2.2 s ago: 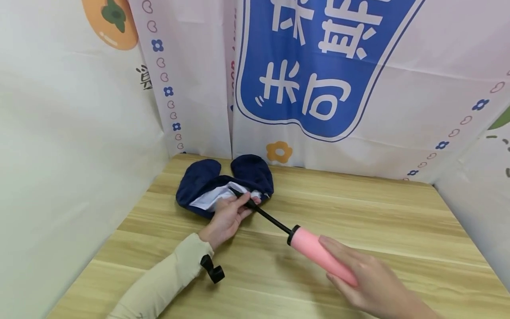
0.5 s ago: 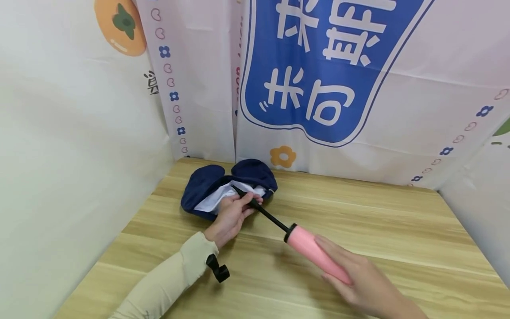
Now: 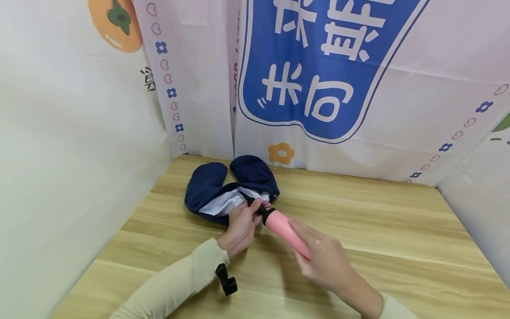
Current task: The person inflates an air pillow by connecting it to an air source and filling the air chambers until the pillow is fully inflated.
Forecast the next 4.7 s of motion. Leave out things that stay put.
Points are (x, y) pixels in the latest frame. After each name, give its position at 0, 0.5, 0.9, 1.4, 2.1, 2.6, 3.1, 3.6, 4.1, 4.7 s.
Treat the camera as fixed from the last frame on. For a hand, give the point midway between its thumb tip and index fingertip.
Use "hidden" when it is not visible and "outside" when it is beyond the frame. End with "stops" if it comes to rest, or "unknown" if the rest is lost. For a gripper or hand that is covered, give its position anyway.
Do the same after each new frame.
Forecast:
pink hand air pump: (277, 222) (307, 237) (276, 225) (309, 242) (283, 229) (297, 233) (288, 230) (292, 231) (292, 233) (279, 225)
right hand: (288, 237) (317, 251) (286, 242) (318, 255) (292, 244) (307, 246) (298, 245) (303, 244) (303, 250) (286, 238)

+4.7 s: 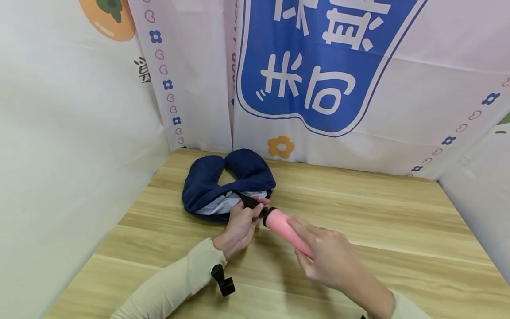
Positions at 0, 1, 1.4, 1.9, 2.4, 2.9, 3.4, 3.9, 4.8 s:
pink hand air pump: (278, 222) (275, 226) (308, 242) (278, 230) (310, 245) (279, 230) (301, 242) (292, 240) (295, 242)
right hand: (285, 235) (282, 243) (318, 261) (288, 249) (320, 261) (289, 247) (312, 257) (304, 255) (306, 258)

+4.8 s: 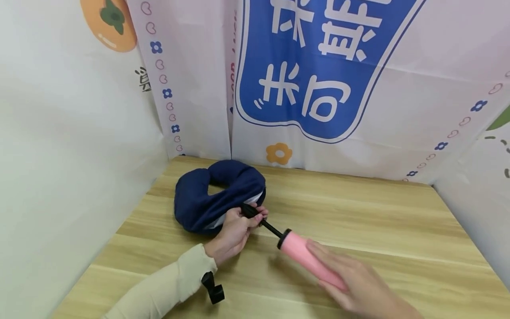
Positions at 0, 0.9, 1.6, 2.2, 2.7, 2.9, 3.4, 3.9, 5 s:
navy inflatable neck pillow: (220, 198) (217, 195) (213, 196) (207, 199) (206, 195) (209, 198) stops
pink hand air pump: (295, 246) (301, 245) (279, 238) (280, 239) (308, 252) (302, 246) (291, 238) (294, 234) (281, 229)
left hand: (253, 210) (250, 205) (249, 210) (253, 214) (249, 207) (256, 210) (257, 209) (263, 212) (263, 209)
right hand: (306, 262) (313, 260) (286, 250) (289, 252) (319, 263) (313, 257) (301, 249) (304, 245) (289, 241)

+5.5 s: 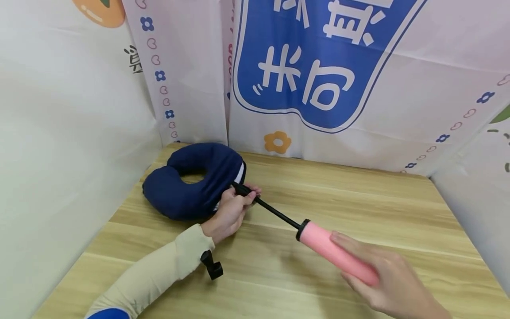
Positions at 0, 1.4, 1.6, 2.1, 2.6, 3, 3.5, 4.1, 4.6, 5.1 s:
navy inflatable neck pillow: (197, 187) (204, 193) (203, 192) (206, 196) (196, 193) (205, 198) (203, 196) (209, 198) (215, 190) (214, 189)
pink hand air pump: (315, 237) (280, 228) (301, 239) (281, 226) (313, 241) (286, 227) (301, 233) (288, 228) stops
left hand: (252, 192) (257, 203) (255, 199) (260, 205) (254, 196) (264, 205) (260, 198) (269, 206) (245, 208) (236, 202)
right hand: (322, 254) (289, 247) (311, 256) (291, 241) (324, 257) (296, 243) (314, 250) (296, 243) stops

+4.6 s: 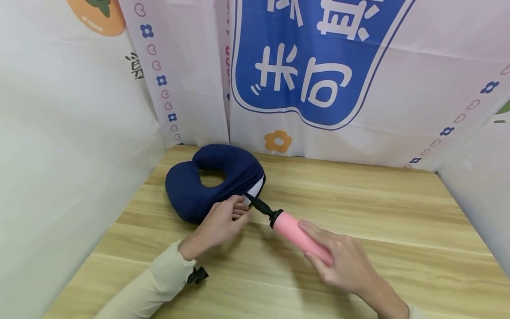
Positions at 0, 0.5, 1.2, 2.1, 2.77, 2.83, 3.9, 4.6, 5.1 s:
navy inflatable neck pillow: (215, 190) (214, 189) (214, 185) (215, 184) (215, 184) (216, 183) (230, 182) stops
pink hand air pump: (288, 227) (286, 227) (291, 225) (287, 231) (304, 222) (306, 220) (318, 217) (381, 214) (386, 217)
left hand: (245, 207) (235, 201) (233, 191) (233, 192) (237, 192) (238, 192) (243, 193) (238, 194) (240, 195)
right hand: (297, 238) (293, 240) (301, 232) (257, 217) (262, 213) (264, 212) (273, 211) (338, 191) (344, 194)

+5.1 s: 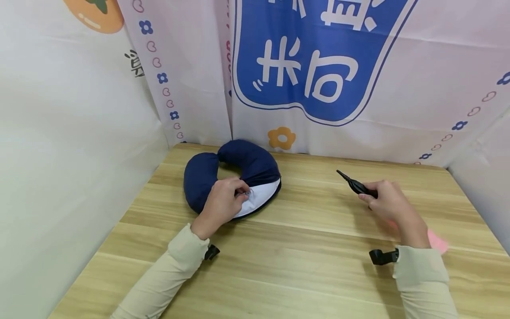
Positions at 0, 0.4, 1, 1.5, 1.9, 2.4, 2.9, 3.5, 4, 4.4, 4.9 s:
pink hand air pump: (394, 217) (389, 222) (384, 228) stops
right hand: (350, 193) (347, 197) (348, 191) (312, 191) (276, 197) (253, 200) (245, 200) (243, 202) stops

